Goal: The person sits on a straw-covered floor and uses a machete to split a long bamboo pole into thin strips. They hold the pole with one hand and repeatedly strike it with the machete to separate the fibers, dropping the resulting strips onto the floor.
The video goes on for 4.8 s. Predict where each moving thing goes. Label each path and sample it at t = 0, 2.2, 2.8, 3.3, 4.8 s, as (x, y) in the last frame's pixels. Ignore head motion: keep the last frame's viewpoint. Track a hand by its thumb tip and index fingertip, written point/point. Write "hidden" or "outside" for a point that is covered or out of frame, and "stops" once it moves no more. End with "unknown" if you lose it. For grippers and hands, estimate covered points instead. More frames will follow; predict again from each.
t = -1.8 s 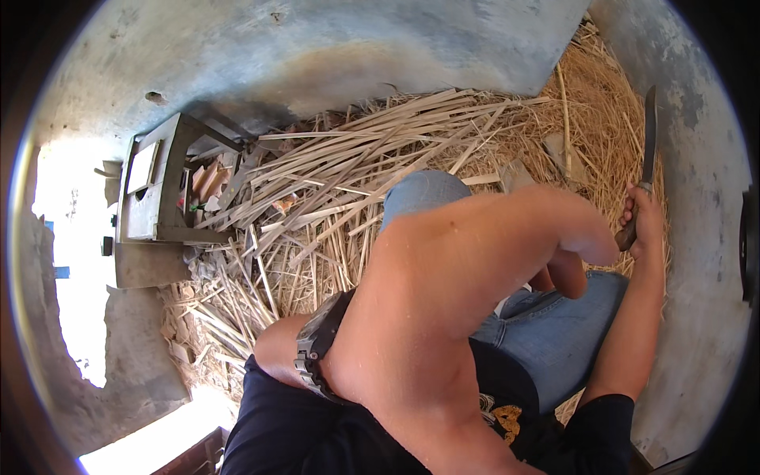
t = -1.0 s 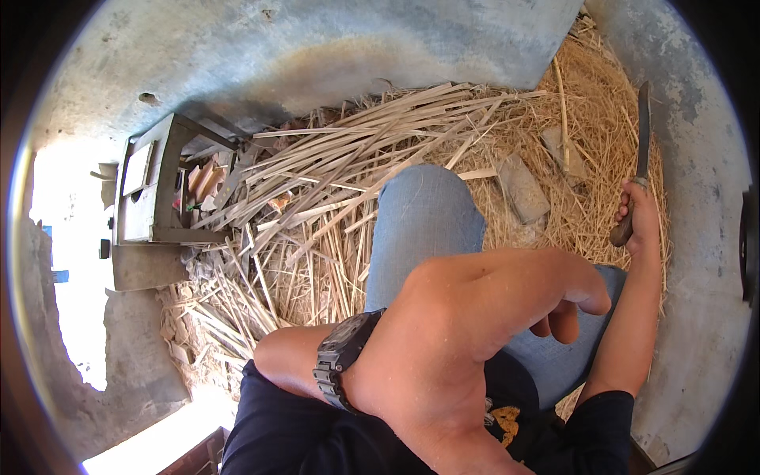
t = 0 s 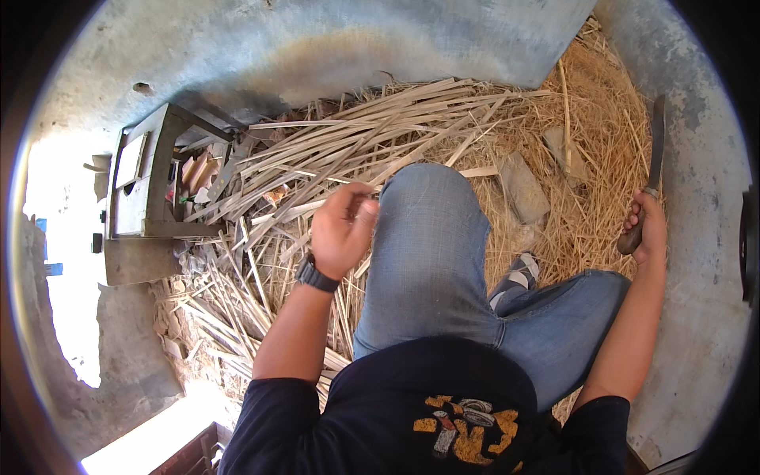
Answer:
machete with wooden handle: (654, 179) (647, 168) (654, 180) (651, 185) (635, 163)
long thin bamboo strip: hidden (253, 230) (306, 197) (318, 220) hidden
left hand: (375, 206)/(368, 195) (251, 321)/(256, 326) (249, 302)/(248, 313) (267, 281)/(261, 284) (361, 172)/(357, 168)
right hand: (638, 190)/(638, 197) (634, 176)/(634, 183) (640, 187)/(640, 194) (640, 188)/(639, 193) (624, 178)/(622, 181)

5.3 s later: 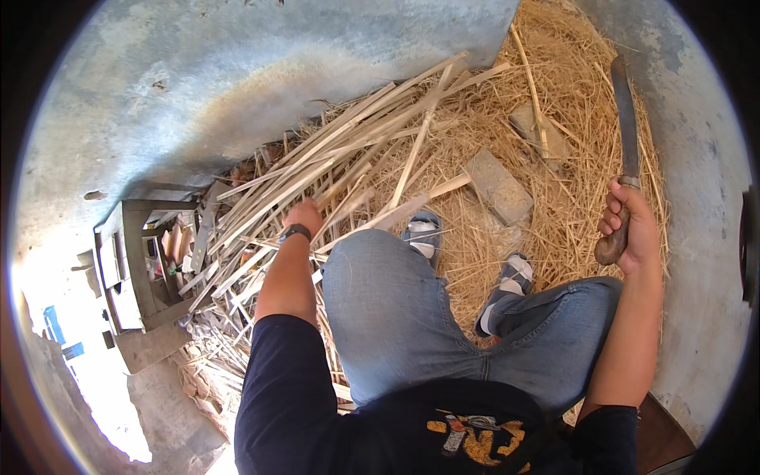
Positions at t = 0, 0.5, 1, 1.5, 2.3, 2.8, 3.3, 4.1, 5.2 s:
machete with wooden handle: (629, 163) (637, 167) (641, 168) (642, 169) (644, 184) (655, 202) (652, 196) stops
long thick bamboo slat: (323, 199) (281, 170) (257, 130) (203, 103) (495, 48) (637, 125) (633, 125) (629, 109) (673, 126)
left hand: (312, 206)/(311, 205) (273, 175)/(275, 178) (252, 123)/(263, 125) (155, 67)/(169, 50) unknown
right hand: (617, 182)/(616, 185) (623, 188)/(621, 191) (627, 189)/(623, 190) (627, 190)/(625, 195) (624, 216)/(624, 213) (640, 240)/(634, 219) (639, 234)/(636, 216) (637, 237)/(634, 222) (638, 229)/(627, 221)

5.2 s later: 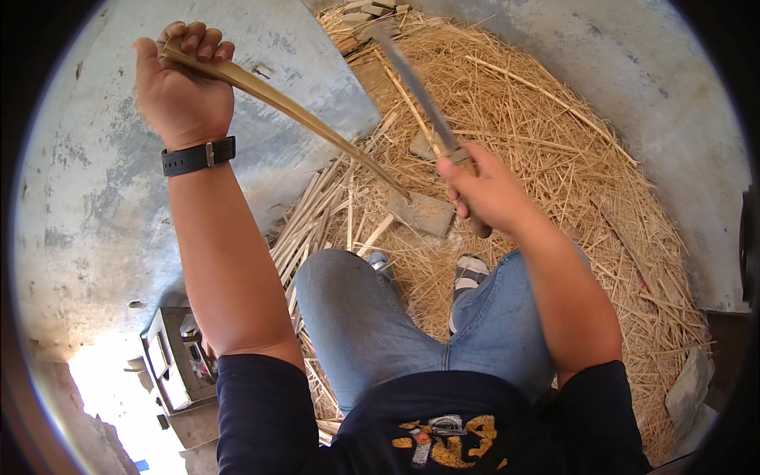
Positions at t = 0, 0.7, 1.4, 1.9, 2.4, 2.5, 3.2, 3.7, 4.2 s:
machete with wooden handle: (443, 131) (373, 182) (334, 171) (334, 183) (361, 189) (347, 179) (334, 189) (324, 189) (317, 192)
long thick bamboo slat: (303, 116) (297, 117) (277, 145) (274, 151) (277, 151) (278, 149) (283, 149) (281, 151) (280, 155)
left hand: (147, 44)/(184, 33) (162, 45)/(178, 45) (139, 101)/(146, 102) (137, 115)/(144, 116) (138, 116)/(145, 111) (140, 113)/(145, 110) (138, 110)/(142, 109) (137, 113)/(141, 113) (133, 118)/(138, 121)
right hand: (440, 166)/(446, 168) (371, 223)/(385, 217) (348, 226)/(363, 211) (351, 233)/(365, 218) (363, 229)/(376, 223) (352, 226)/(367, 218) (358, 236)/(368, 224) (356, 237)/(363, 221) (352, 241)/(359, 223)

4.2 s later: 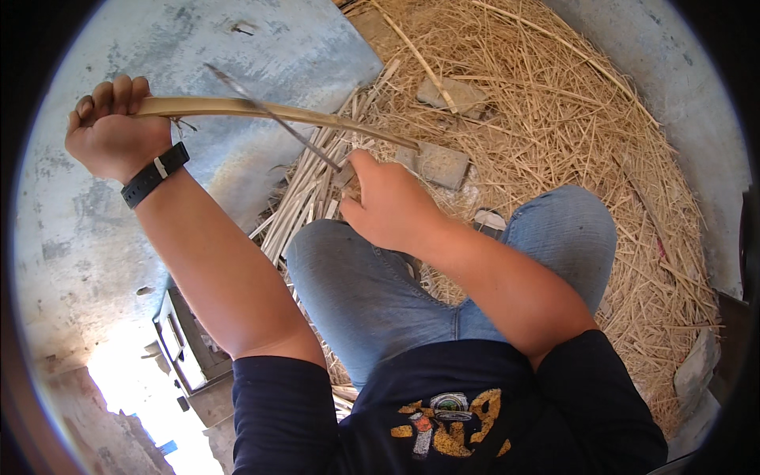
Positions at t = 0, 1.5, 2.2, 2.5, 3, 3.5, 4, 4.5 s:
machete with wooden handle: (311, 146) (338, 136) (354, 141) (310, 143) (316, 144) (350, 129) (350, 118) (347, 137)
long thick bamboo slat: (261, 109) (266, 108) (258, 103) (253, 107) (249, 106) (255, 118) (249, 115) (246, 103)
left hand: (90, 108)/(94, 109) (90, 106)/(95, 106) (94, 99)/(101, 94) (93, 103)/(99, 103) (98, 101)/(104, 102) (100, 60)/(115, 57) (99, 62)/(117, 57) (98, 92)/(105, 93)
right hand: (355, 199)/(362, 177) (375, 186)/(387, 166) (368, 182)/(388, 175) (346, 198)/(364, 181) (345, 199)/(359, 178) (360, 183)/(370, 162) (364, 178)/(376, 153) (362, 189)/(376, 176)

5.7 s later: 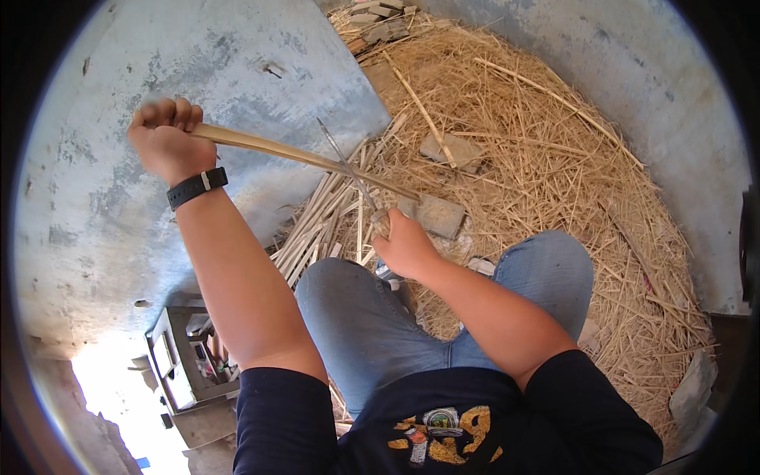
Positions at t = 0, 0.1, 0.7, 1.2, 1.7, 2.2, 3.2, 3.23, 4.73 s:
machete with wooden handle: (361, 190) (352, 188) (334, 192) (344, 200) (366, 187) (372, 184) (326, 186) (325, 186) (345, 179)
long thick bamboo slat: (291, 153) (290, 155) (291, 155) (291, 156) (302, 150) (312, 138) (300, 145) (298, 145) (304, 141)
left hand: (145, 113)/(154, 116) (142, 116)/(151, 120) (146, 116)/(153, 119) (145, 120)/(152, 122) (149, 102)/(158, 104) (159, 77)/(170, 77) (154, 97)/(160, 94) (152, 97)/(159, 93) (152, 85)/(162, 93)
right hand: (381, 235)/(390, 221) (372, 240)/(381, 225) (365, 243)/(371, 224) (367, 248)/(377, 230) (382, 239)/(392, 228) (378, 235)/(389, 222) (363, 242)/(370, 225) (368, 240)/(375, 225) (380, 234)/(389, 217)

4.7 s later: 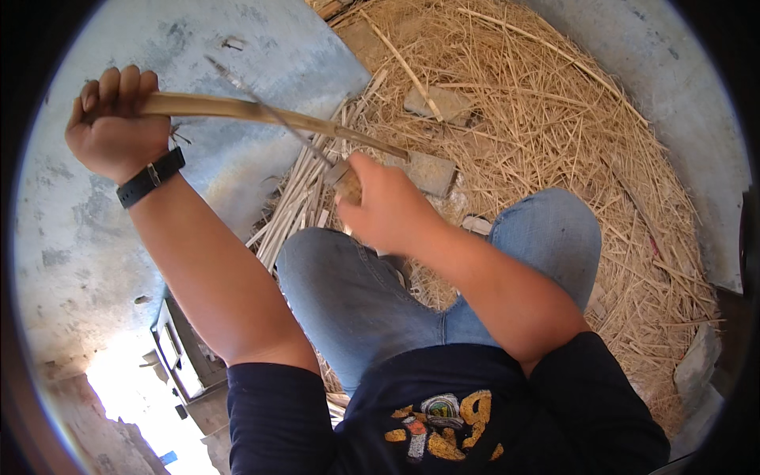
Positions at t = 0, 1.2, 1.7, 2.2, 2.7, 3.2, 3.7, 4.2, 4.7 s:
machete with wooden handle: (309, 144) (339, 152) (340, 147) (312, 138) (320, 147) (318, 145) (313, 158) (300, 152) (328, 142)
long thick bamboo slat: (253, 110) (255, 126) (257, 119) (258, 110) (256, 110) (256, 120) (253, 117) (247, 116) (253, 121)
left hand: (91, 97)/(99, 102) (92, 125)/(98, 127) (96, 111)/(101, 114) (98, 93)/(104, 97) (94, 92)/(105, 88) (92, 112)/(100, 114) (95, 105)/(103, 107) (99, 100)/(102, 104) (99, 114)/(101, 117)

